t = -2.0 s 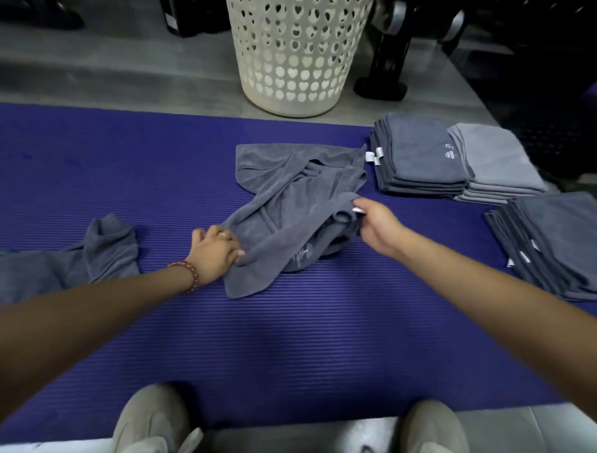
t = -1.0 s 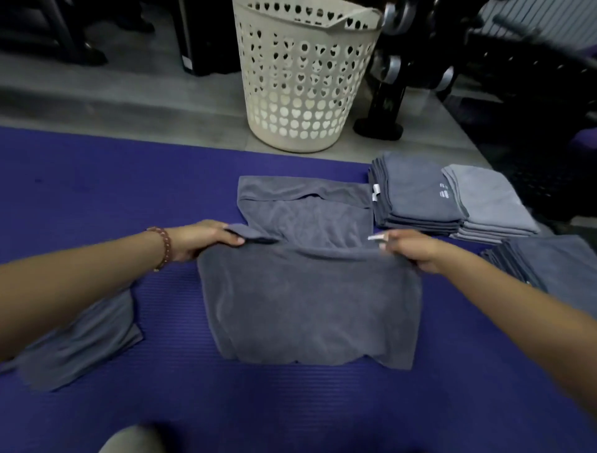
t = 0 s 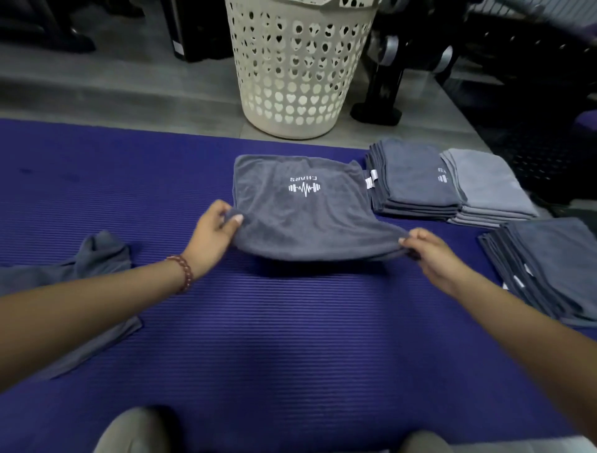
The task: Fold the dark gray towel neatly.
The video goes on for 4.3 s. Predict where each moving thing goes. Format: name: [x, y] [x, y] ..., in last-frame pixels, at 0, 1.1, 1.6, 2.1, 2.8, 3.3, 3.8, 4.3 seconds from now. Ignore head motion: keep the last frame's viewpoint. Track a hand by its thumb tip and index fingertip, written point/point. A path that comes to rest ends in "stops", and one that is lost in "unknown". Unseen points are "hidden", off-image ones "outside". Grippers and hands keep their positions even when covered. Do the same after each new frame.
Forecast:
dark gray towel with white logo: [306, 213] [294, 280] [295, 295] [290, 284] [298, 285] [297, 277] [286, 246] [284, 243]
left hand: [239, 214]/[234, 221] [199, 328]/[210, 337] [236, 228]/[241, 220] [226, 234]/[236, 233] [239, 218]/[245, 207] [241, 194]/[237, 191] [209, 168]/[209, 176] [248, 181]/[251, 171]
right hand: [399, 243]/[410, 244] [424, 323]/[396, 340] [364, 236]/[361, 223] [380, 262]/[369, 269] [371, 224]/[360, 220] [364, 206]/[365, 202] [350, 178]/[348, 180] [311, 177]/[308, 169]

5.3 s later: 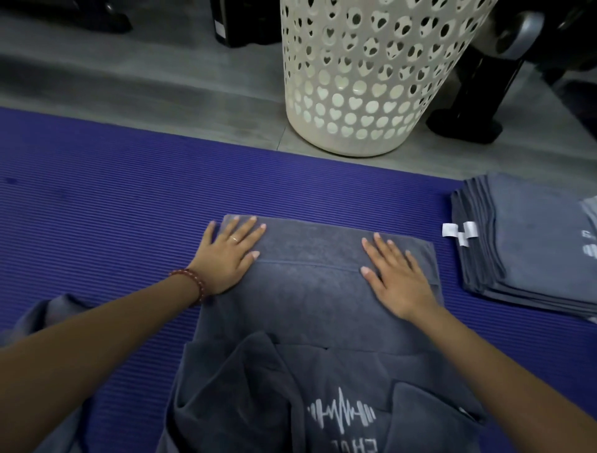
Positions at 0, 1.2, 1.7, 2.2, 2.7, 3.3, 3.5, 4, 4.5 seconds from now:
dark gray towel with white logo: [322, 341] [327, 360] [324, 326] [324, 330] [324, 334] [324, 340] [323, 342] [365, 351] hidden
left hand: [257, 255]/[260, 220] [220, 218]/[219, 227] [249, 218]/[243, 223] [243, 216]/[237, 212] [250, 224]/[243, 229] [245, 225]/[232, 230] [239, 213]/[231, 219] [193, 86]/[196, 97] unknown
right hand: [364, 266]/[368, 236] [471, 247]/[466, 246] [423, 245]/[427, 258] [415, 248]/[421, 246] [417, 256]/[422, 252] [421, 254]/[416, 245] [430, 253]/[428, 242] outside unknown

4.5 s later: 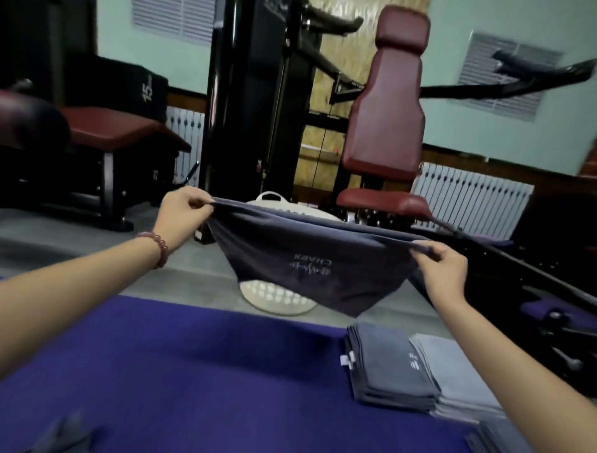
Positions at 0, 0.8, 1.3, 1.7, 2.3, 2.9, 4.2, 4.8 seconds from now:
dark gray towel with white logo: [312, 254] [283, 417] [281, 436] [282, 437] [284, 440] [282, 441] [284, 442] [305, 311]
left hand: [206, 207]/[210, 202] outside outside outside outside outside outside [226, 262]/[229, 252]
right hand: [412, 248]/[409, 243] outside outside outside outside outside outside [389, 292]/[388, 289]

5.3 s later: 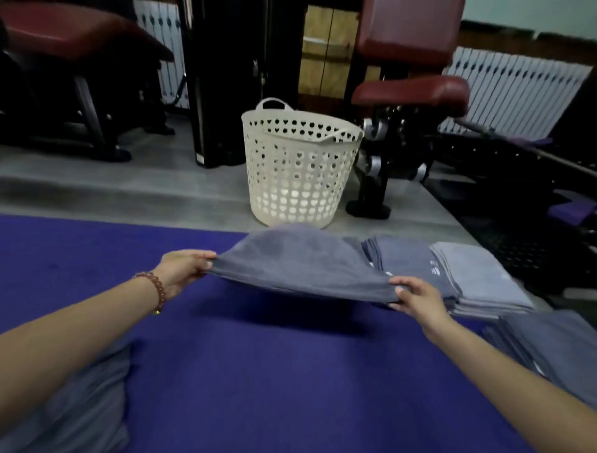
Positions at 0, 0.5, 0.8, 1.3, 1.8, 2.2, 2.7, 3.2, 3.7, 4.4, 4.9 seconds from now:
dark gray towel with white logo: [300, 263] [299, 311] [297, 310] [299, 312] [295, 414] [300, 381] [301, 363] [300, 365] stops
left hand: [209, 265]/[216, 253] [210, 352]/[212, 351] [198, 375]/[207, 359] [207, 356]/[203, 357] [197, 419]/[181, 420] [231, 339]/[217, 328] [225, 315]/[229, 314] [228, 322]/[227, 314] [210, 385]/[206, 365] [204, 403]/[200, 399] [195, 397]/[191, 402]
right hand: [398, 291]/[390, 282] [385, 381]/[382, 367] [381, 386]/[382, 363] [397, 379]/[392, 374] [418, 436]/[418, 440] [374, 358]/[394, 351] [378, 333]/[369, 325] [371, 339]/[373, 319] [393, 395]/[406, 374] [386, 407]/[393, 393] [389, 419]/[383, 403]

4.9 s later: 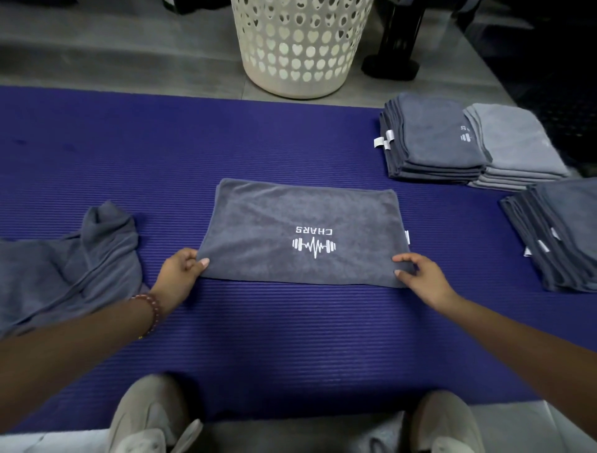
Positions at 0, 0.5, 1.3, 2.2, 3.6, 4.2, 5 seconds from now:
dark gray towel with white logo: [306, 234] [306, 234] [306, 236] [307, 237] [306, 171] [311, 170] [305, 257]
left hand: [207, 260]/[204, 264] [206, 270]/[194, 255] [295, 217]/[298, 204] [318, 204]/[335, 201] [255, 111]/[263, 77] [263, 205]/[257, 175] [250, 277]/[238, 269]
right hand: [395, 275]/[390, 263] [393, 278]/[390, 258] [350, 263]/[336, 249] [346, 252]/[334, 235] [348, 153]/[352, 138] [375, 231]/[354, 192] [348, 284]/[350, 264]

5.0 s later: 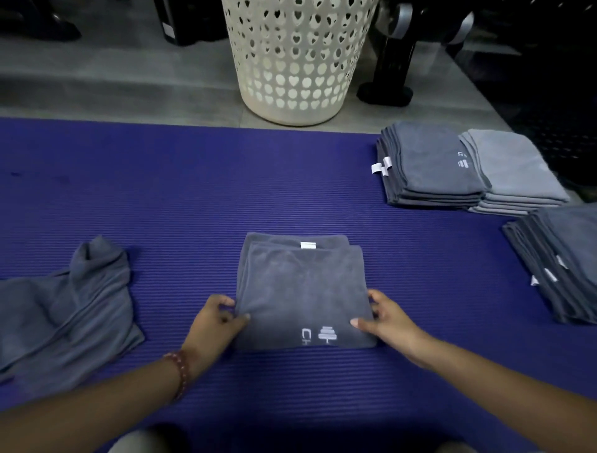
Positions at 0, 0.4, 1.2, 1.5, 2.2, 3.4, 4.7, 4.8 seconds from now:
dark gray towel with white logo: [304, 292] [303, 292] [299, 284] [297, 284] [297, 286] [318, 299] [446, 151] [442, 153]
left hand: [247, 316]/[234, 307] [266, 254]/[249, 239] [255, 241]/[240, 219] [278, 313]/[279, 273] [274, 291]/[277, 241] [292, 321]/[288, 267] [427, 175]/[419, 143] [428, 181]/[416, 149]
right hand: [349, 321]/[351, 299] [343, 255]/[345, 256] [334, 241]/[346, 233] [319, 318]/[317, 279] [332, 274]/[322, 243] [350, 308]/[345, 265] [485, 170]/[486, 151] [481, 178]/[480, 161]

